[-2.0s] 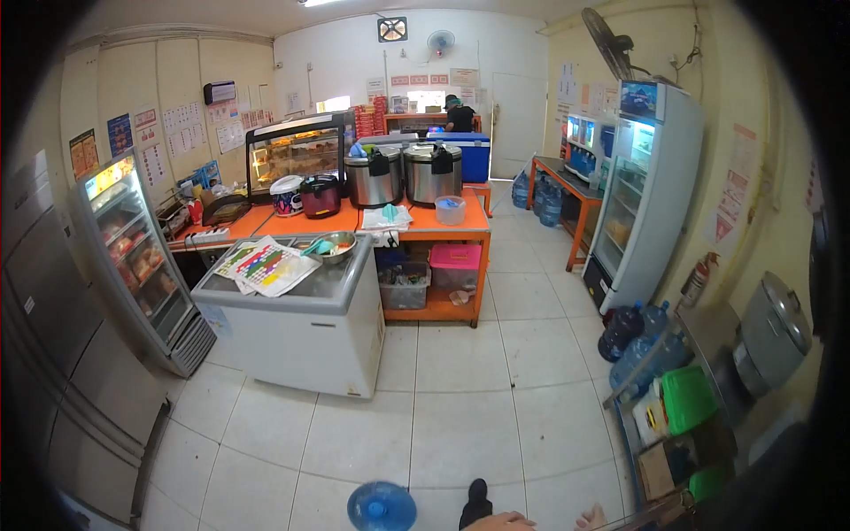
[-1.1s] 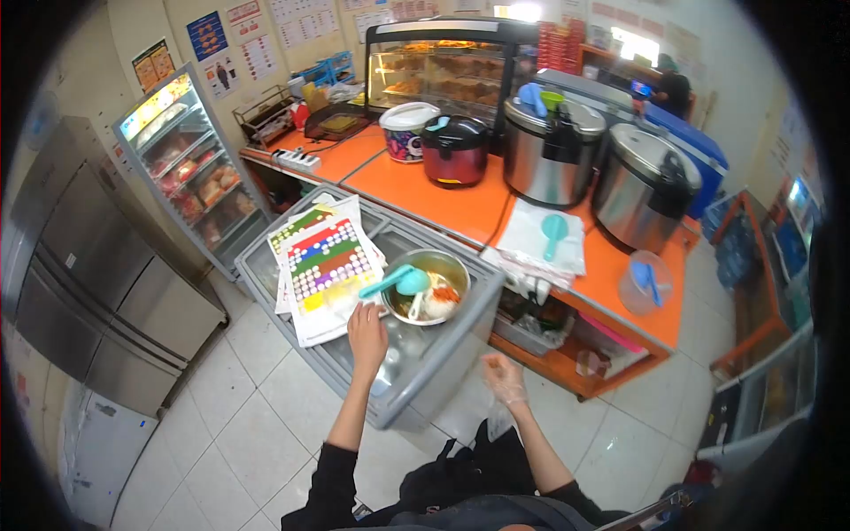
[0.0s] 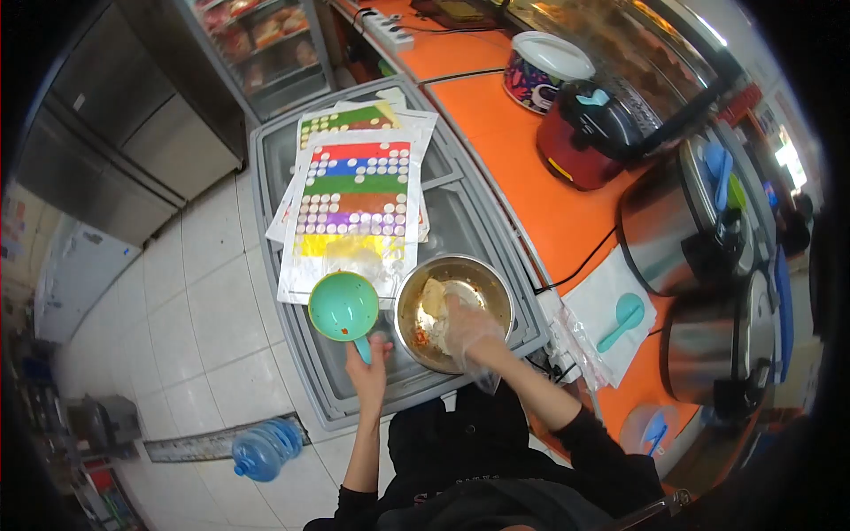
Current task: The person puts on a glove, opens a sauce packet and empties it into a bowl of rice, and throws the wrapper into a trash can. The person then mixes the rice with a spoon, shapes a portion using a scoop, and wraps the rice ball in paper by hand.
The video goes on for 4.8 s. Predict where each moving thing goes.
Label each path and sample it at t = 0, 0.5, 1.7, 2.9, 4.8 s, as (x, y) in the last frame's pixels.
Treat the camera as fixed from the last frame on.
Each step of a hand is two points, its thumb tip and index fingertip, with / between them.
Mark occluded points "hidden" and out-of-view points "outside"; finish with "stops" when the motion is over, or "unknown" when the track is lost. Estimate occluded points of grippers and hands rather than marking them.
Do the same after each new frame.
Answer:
teal rice scoop with green rim: (344, 309) (405, 343) (418, 322) (389, 314) (375, 315)
cream rice paddle: (436, 300) (491, 342) (488, 317) (441, 327) (480, 336)
portion of seasoned rice: (436, 337) (471, 332) (462, 311) (429, 323) (460, 331)
left hand: (375, 337)/(369, 332) (433, 371)/(425, 365) (438, 355)/(427, 342) (410, 349)/(400, 338) (430, 358)/(424, 354)
right hand: (455, 327)/(457, 309) (502, 353)/(518, 361) (502, 320)/(514, 331) (449, 325)/(470, 321) (491, 353)/(503, 359)

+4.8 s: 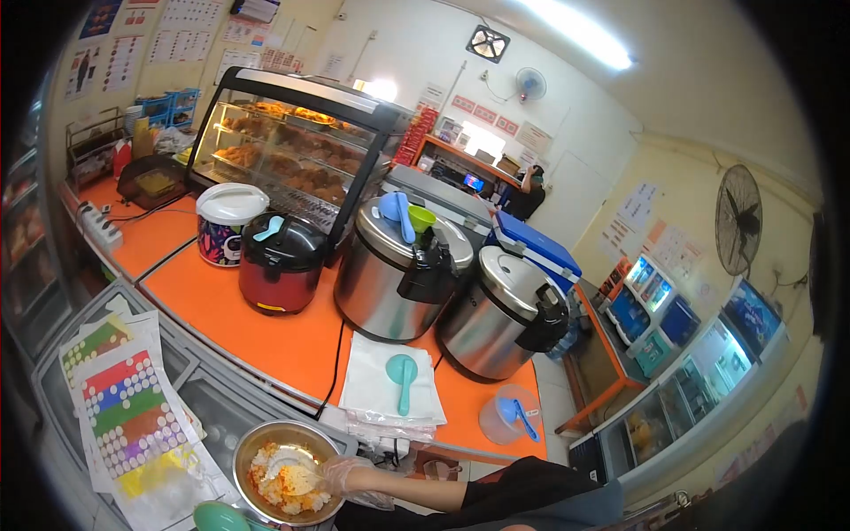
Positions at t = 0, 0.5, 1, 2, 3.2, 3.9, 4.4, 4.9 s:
teal rice scoop with green rim: (219, 519) (217, 517) (215, 514) outside outside outside (247, 530) (246, 521)
cream rice paddle: (300, 479) (293, 465) (288, 452) (268, 473) (279, 448) (265, 458) (298, 481) (257, 471)
portion of seasoned rice: (286, 487) (288, 485) (291, 484) (268, 480) (269, 490) (262, 485) (283, 491) (273, 496)

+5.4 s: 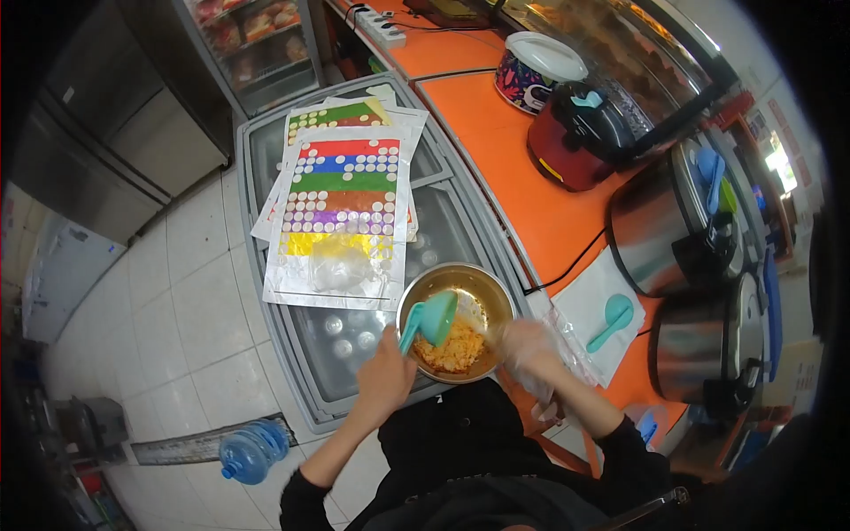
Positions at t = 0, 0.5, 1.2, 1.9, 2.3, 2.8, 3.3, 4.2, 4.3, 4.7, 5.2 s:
teal rice scoop with green rim: (433, 319) (448, 347) (439, 334) (405, 310) (420, 318) (439, 345) (438, 335) (367, 340) (374, 339) (385, 333) (383, 329)
cream rice paddle: (478, 324) (465, 348) (464, 339) (453, 305) (467, 306) (453, 344) (453, 336) (453, 343) (448, 317) (454, 356) (431, 322)
portion of seasoned rice: (453, 349) (465, 344) (452, 330) (407, 305) (430, 318) (450, 340) (446, 330) (366, 336) (374, 335) (384, 330) (382, 326)
left hand: (411, 358)/(395, 339) (447, 379)/(430, 355) (429, 372)/(420, 338) (392, 367)/(381, 332) (404, 356)/(402, 325) (440, 390)/(425, 359) (424, 381)/(418, 353) (401, 384)/(394, 385) (405, 379)/(395, 379) (419, 375)/(410, 373) (416, 372)/(407, 367)
right hand: (495, 338)/(503, 339) (472, 378)/(475, 379) (474, 359)/(479, 357) (464, 336)/(467, 339) (497, 325)/(499, 329) (465, 376)/(466, 376) (467, 362)/(469, 351) (483, 356)/(485, 357) (474, 333)/(472, 334) (477, 356)/(481, 357) (452, 344)/(464, 344)

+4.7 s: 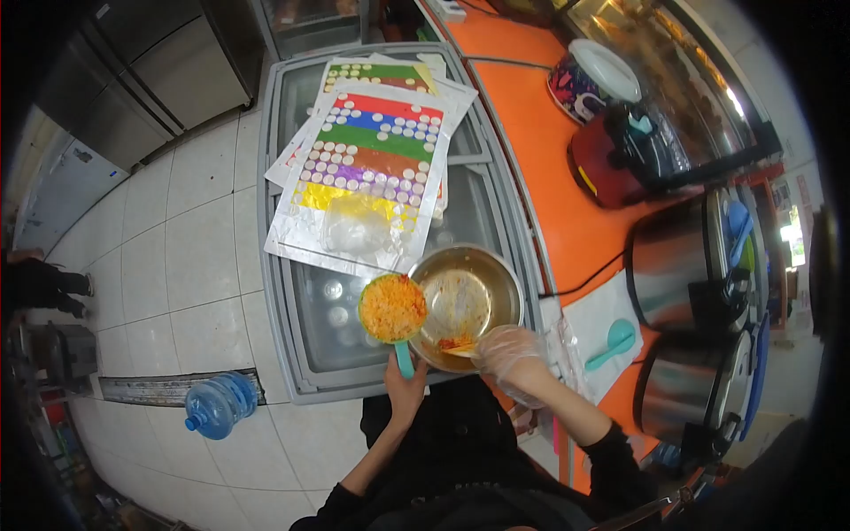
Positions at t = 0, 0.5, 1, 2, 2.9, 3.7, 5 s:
teal rice scoop with green rim: (393, 311) (391, 309) (384, 300) (391, 248) (417, 292) (615, 398) (453, 302)
cream rice paddle: (464, 349) (447, 312) (452, 328) (446, 308) (456, 283) (469, 285) (469, 285)
plain teal rice scoop: (618, 340) (618, 340) (618, 340) (618, 340) (618, 340) (619, 338) (574, 269)
portion of seasoned rice: (393, 307) (392, 303) (385, 294) (393, 241) (432, 295) (630, 396) (617, 335)
left hand: (422, 362)/(412, 359) (419, 359)/(411, 351) (407, 347)/(400, 337) (420, 321)/(410, 306) (431, 379)/(417, 360) (612, 359)/(618, 344) (580, 298)/(579, 284)
right hand: (490, 354)/(493, 356) (468, 336)/(480, 340) (488, 345)/(483, 340) (481, 300)/(486, 307) (496, 348)/(501, 322) (647, 402)/(640, 388) (587, 383)/(599, 360)

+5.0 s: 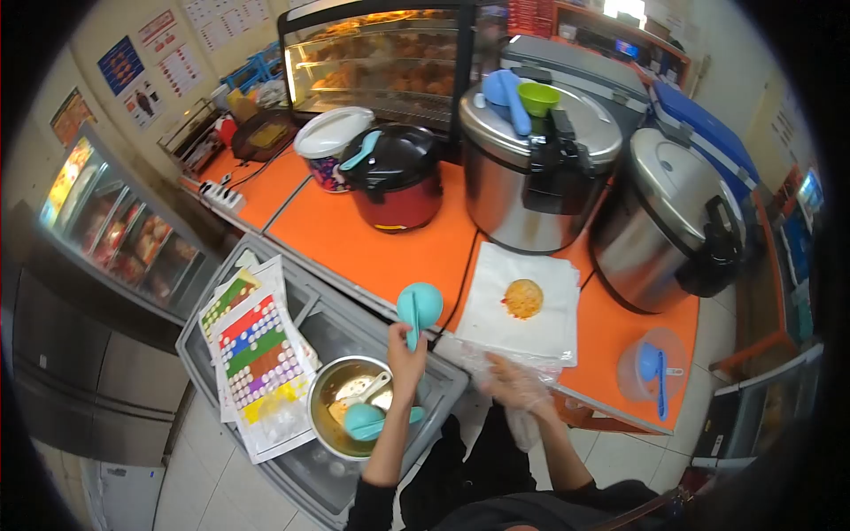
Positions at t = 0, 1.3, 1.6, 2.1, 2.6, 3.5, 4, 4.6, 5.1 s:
plain teal rice scoop: (418, 309) (439, 276) stops
left hand: (420, 336)/(408, 329) (502, 330)/(499, 325) (505, 341)/(504, 338) (479, 331)/(490, 314) (479, 310)/(478, 305) (518, 302)/(499, 292) (506, 292)/(500, 275) (501, 286)/(500, 270) (507, 309)/(507, 301)
right hand: (483, 389)/(490, 355) (560, 374)/(568, 351) (550, 343)/(559, 319) (553, 338)/(551, 335) (564, 303)/(562, 296) (528, 267)/(531, 265) (553, 320)/(544, 312) (538, 296)/(538, 284) (537, 305)/(540, 291)

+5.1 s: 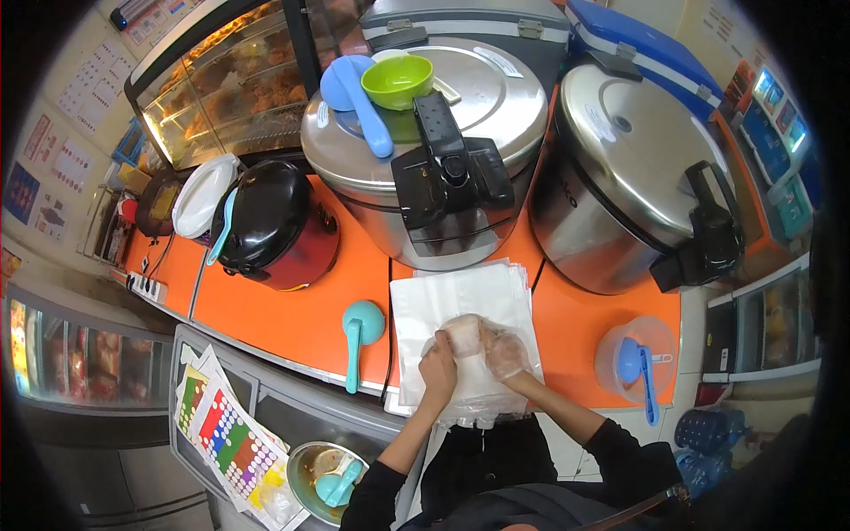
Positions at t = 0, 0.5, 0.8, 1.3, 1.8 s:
plain teal rice scoop: (361, 329) (361, 329) (361, 329) (361, 330) (653, 406)
portion of seasoned rice: (464, 335) (487, 362) (464, 357) (532, 391) (645, 474)
white wrapping paper sheet: (464, 335) (486, 361) (464, 354) (529, 386) (638, 472)
left hand: (446, 350)/(443, 343) (485, 373)/(472, 353) (463, 365)/(455, 353) (360, 352)/(348, 350) (661, 418)/(653, 405)
right hand: (479, 340)/(480, 319) (492, 333)/(478, 344) (484, 343)/(479, 329) (554, 390)/(535, 361) (672, 459)/(656, 451)

